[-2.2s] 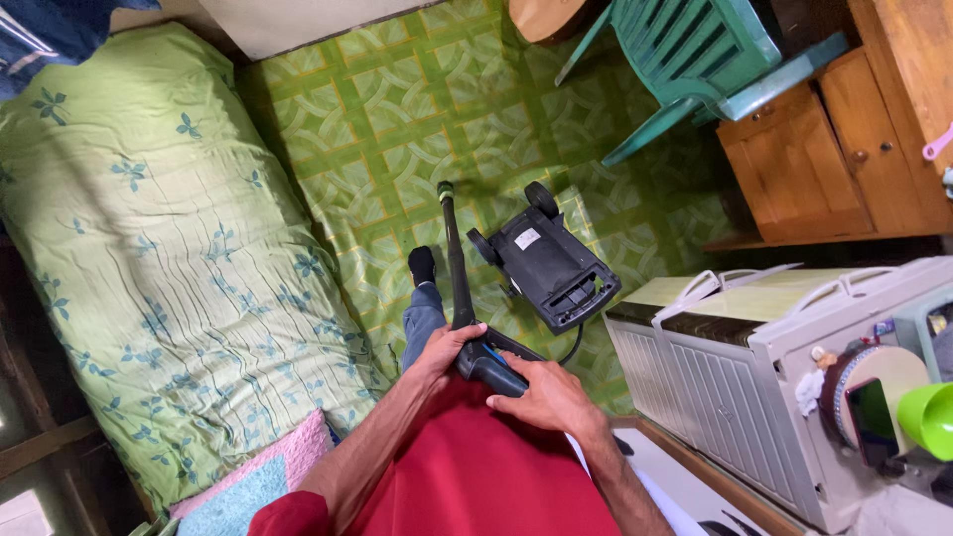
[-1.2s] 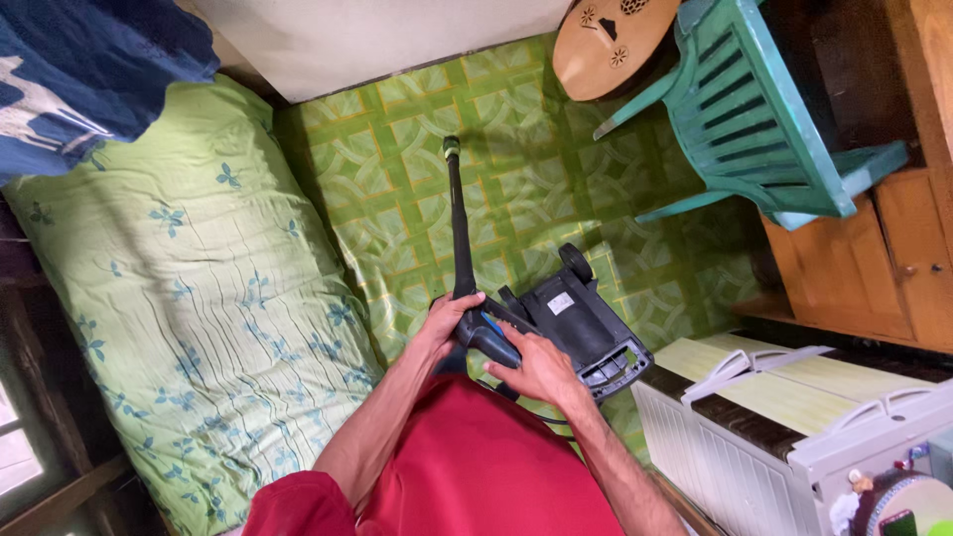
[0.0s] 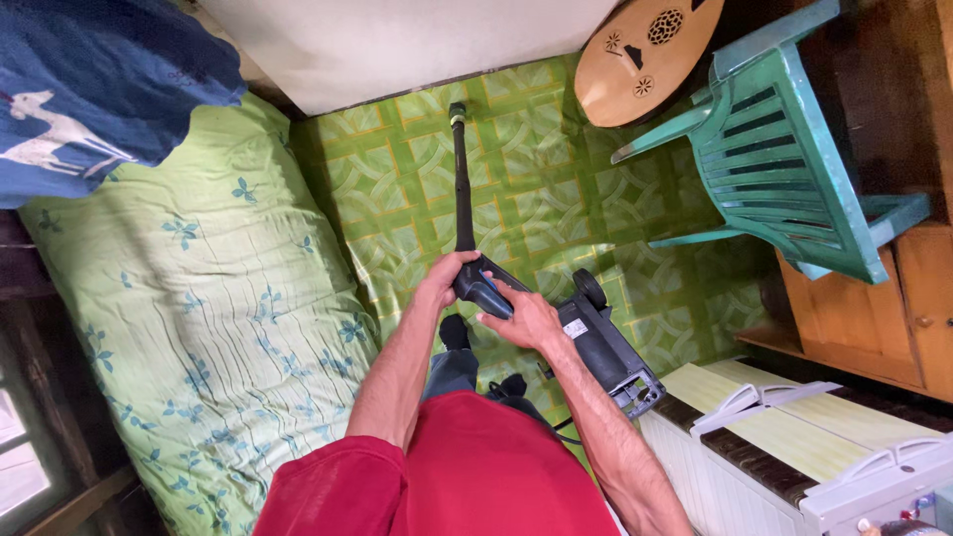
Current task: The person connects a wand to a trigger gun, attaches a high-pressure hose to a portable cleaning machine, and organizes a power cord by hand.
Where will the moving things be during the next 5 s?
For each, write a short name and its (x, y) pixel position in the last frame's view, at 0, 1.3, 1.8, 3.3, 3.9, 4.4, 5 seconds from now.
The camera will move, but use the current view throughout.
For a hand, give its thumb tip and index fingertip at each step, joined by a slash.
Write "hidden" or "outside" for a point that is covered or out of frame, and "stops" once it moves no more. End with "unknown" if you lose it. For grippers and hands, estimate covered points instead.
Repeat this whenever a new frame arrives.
black spray gun with wand: (466, 243) (487, 304) (506, 297) (478, 257) (437, 291) (457, 283) (512, 242)
left hand: (476, 252)/(478, 256) (499, 315)/(503, 323) (522, 308)/(522, 318) (491, 263)/(497, 273) (451, 298)/(459, 306) (471, 289)/(475, 297) (522, 250)/(525, 262)
right hand: (482, 320)/(494, 279) (511, 407)/(517, 357) (518, 393)/(546, 338) (506, 347)/(502, 292) (477, 381)/(466, 325) (494, 373)/(487, 318) (528, 331)/(534, 279)

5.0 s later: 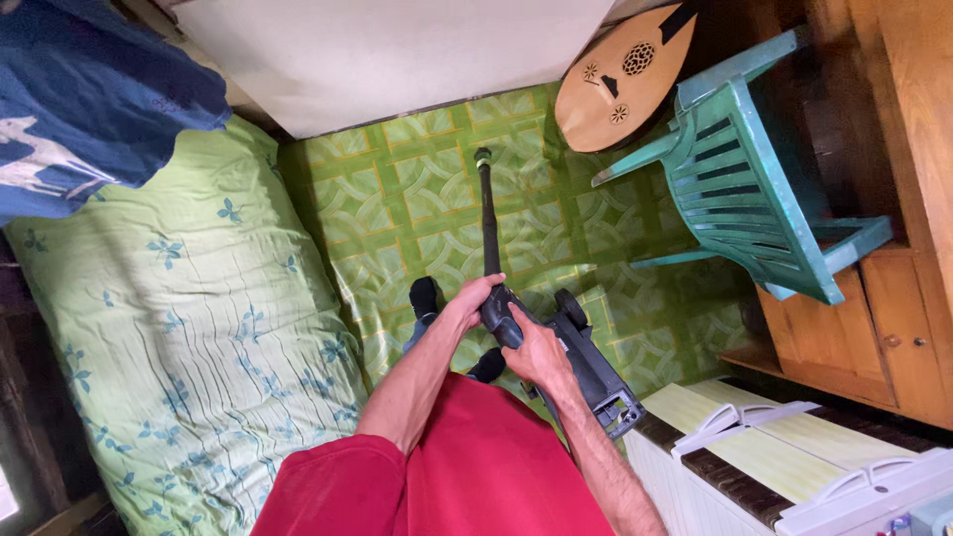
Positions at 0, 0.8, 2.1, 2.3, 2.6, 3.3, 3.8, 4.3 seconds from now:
black spray gun with wand: (493, 266) (482, 252) (412, 305) (409, 320) (414, 326) (459, 296) (480, 293) (479, 278)
left hand: (502, 275)/(505, 286) (490, 259)/(492, 269) (423, 312)/(433, 320) (420, 326)/(434, 336) (427, 334)/(440, 343) (467, 303)/(477, 314) (487, 302)/(494, 315) (479, 285)/(486, 302)
right hand: (510, 351)/(514, 301) (499, 331)/(503, 281) (451, 384)/(436, 338) (451, 403)/(437, 353) (455, 411)/(445, 361) (486, 382)/(484, 330) (495, 379)/(499, 329) (489, 361)/(495, 311)

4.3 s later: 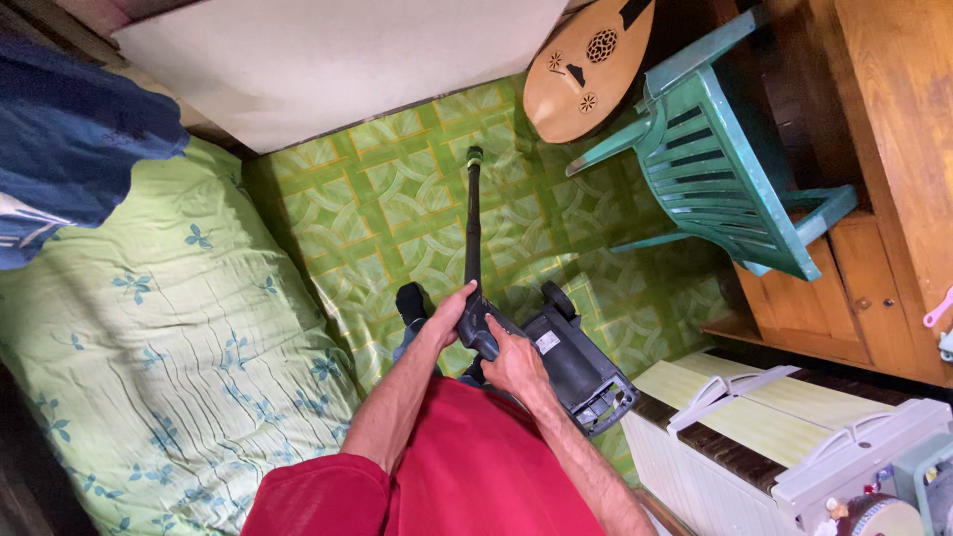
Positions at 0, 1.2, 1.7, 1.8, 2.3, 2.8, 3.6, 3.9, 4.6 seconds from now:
black spray gun with wand: (472, 277) (461, 198) (431, 178) (425, 183) (381, 216) (425, 210) (455, 195) (444, 199) (403, 221)
left hand: (474, 282)/(482, 298) (455, 204)/(465, 216) (445, 190)/(452, 206) (441, 198)/(446, 213) (405, 228)/(411, 241) (450, 228)/(448, 234) (472, 214)/(473, 221) (462, 217)/(463, 225) (426, 236)/(427, 243)
right hand: (488, 361)/(490, 311) (465, 256)/(476, 212) (456, 260)/(455, 212) (450, 263)/(449, 214) (423, 295)/(413, 246) (440, 297)/(451, 249) (458, 277)/(468, 226) (459, 288)/(465, 238) (443, 303)/(434, 252)

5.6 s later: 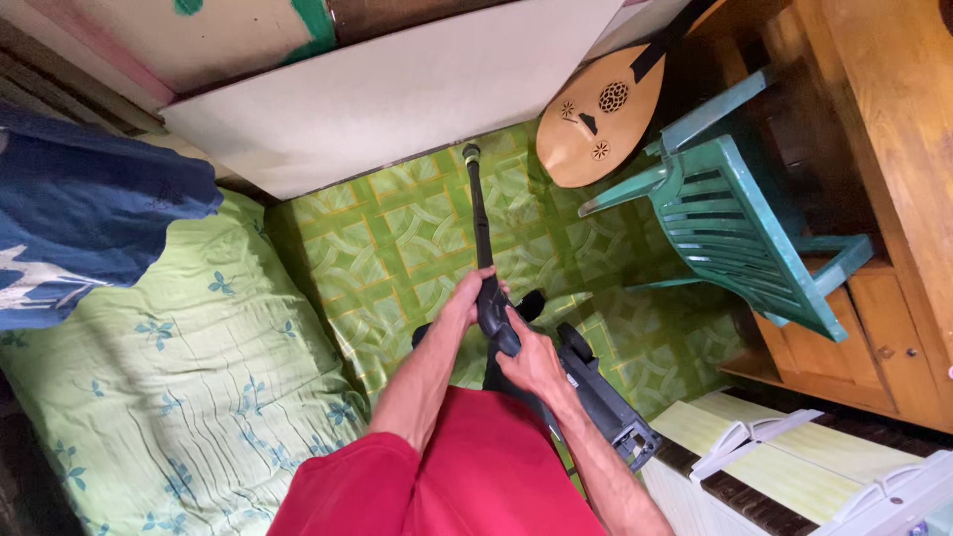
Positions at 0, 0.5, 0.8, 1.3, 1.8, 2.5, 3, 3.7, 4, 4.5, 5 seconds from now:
black spray gun with wand: (485, 262) (462, 260) (444, 284) (429, 311) (414, 328) (431, 302) (453, 288) (471, 283) (466, 294) (468, 315) (491, 312)
left hand: (492, 267)/(497, 276) (469, 264)/(475, 275) (450, 290)/(459, 304) (434, 311)/(444, 325) (421, 331)/(432, 344) (439, 303)/(446, 312) (459, 292)/(463, 301) (476, 287)/(478, 296) (472, 302)/(472, 313) (477, 327)/(476, 340) (493, 322)/(491, 333)
right hand: (503, 354)/(510, 302) (483, 348)/(488, 302) (472, 375)/(468, 323) (465, 405)/(458, 352) (458, 426)/(446, 370) (471, 391)/(466, 341) (484, 379)/(484, 329) (484, 369)/(494, 324) (471, 388)/(484, 340) (461, 419)/(484, 370) (480, 398)/(509, 356)

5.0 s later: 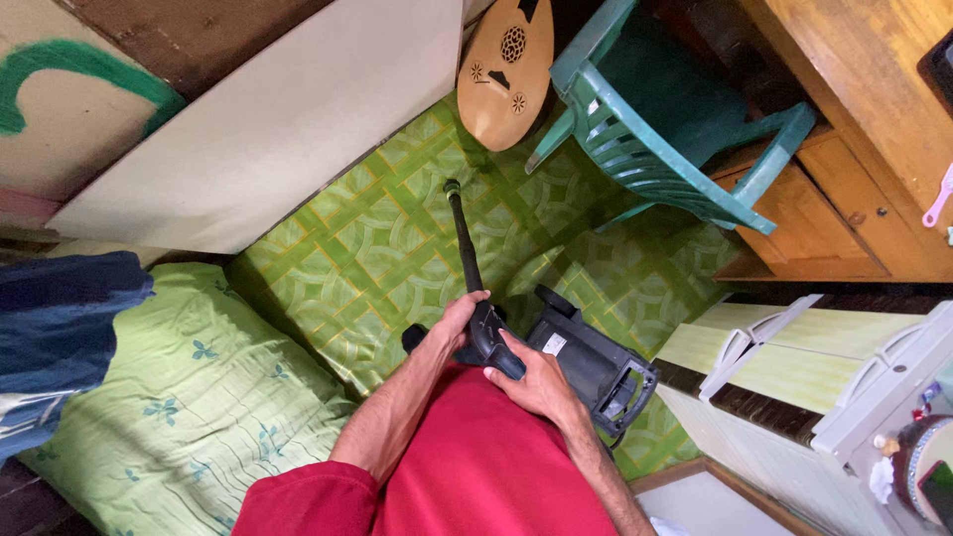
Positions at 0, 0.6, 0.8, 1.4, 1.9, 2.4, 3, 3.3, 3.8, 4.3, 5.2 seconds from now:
black spray gun with wand: (475, 284) (503, 258) (502, 262) (495, 305) (493, 377) (508, 448) (581, 502) (633, 516) (698, 528) (742, 523) (759, 511)
black high-pressure hose: (616, 442) (616, 442) (616, 442) (616, 442) (616, 442) (616, 442) (616, 442) (616, 442) (616, 442) outside outside
left hand: (486, 293)/(489, 303) (498, 264)/(518, 271) (498, 270)/(516, 277) (494, 308)/(518, 325) (489, 377)/(502, 392) (510, 441)/(519, 458) (575, 498)/(575, 516) (620, 511)/(617, 533) (669, 513)/outside (700, 503)/(708, 529) (738, 500)/(739, 516)
right hand: (484, 371)/(499, 321) (530, 348)/(537, 301) (532, 351)/(538, 307) (515, 400)/(526, 353) (499, 485)/(518, 436) outside/(532, 518) outside outside outside outside outside

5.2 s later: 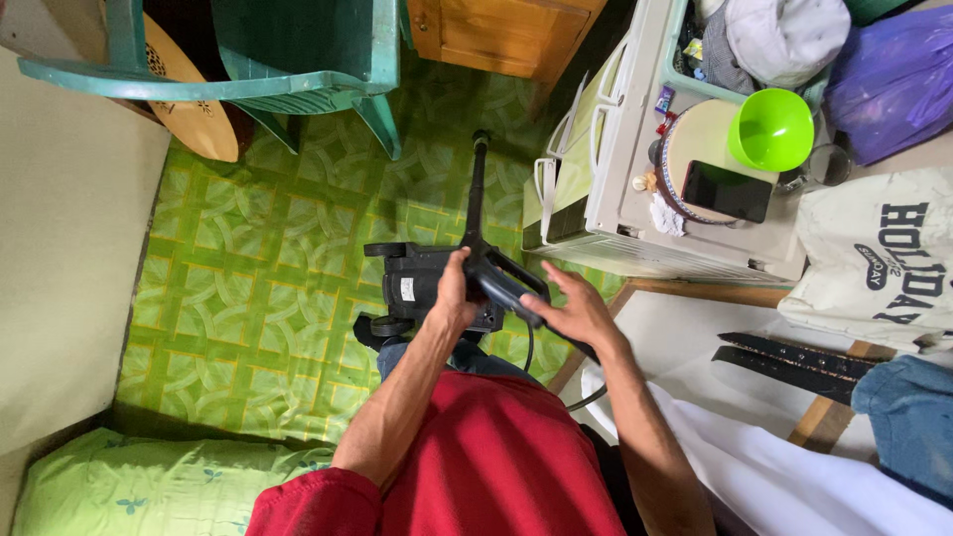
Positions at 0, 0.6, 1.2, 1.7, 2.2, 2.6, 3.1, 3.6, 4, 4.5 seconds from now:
black spray gun with wand: (474, 243) (433, 238) (437, 260) (445, 262) (439, 266) (435, 262) (427, 259) (421, 257) (446, 230) (516, 233)
black high-pressure hose: (591, 398) (587, 361) (601, 335) (608, 334) (599, 364) (596, 356) (587, 332) (577, 352) (604, 333) (583, 382)
left hand: (465, 248)/(487, 258) (441, 245)/(410, 239) (498, 298)/(490, 274) (506, 304)/(491, 268) (508, 317)/(490, 270) (494, 307)/(487, 265) (487, 299)/(474, 262) (483, 303)/(466, 267) (441, 274)/(454, 241) (520, 284)/(538, 255)
right hand: (526, 303)/(545, 257) (530, 258)/(527, 263) (524, 271)/(523, 280) (524, 277)/(521, 275) (510, 325)/(520, 299) (512, 308)/(523, 292) (503, 314)/(508, 288) (489, 314)/(512, 299) (524, 301)/(556, 291) (536, 292)/(545, 235)

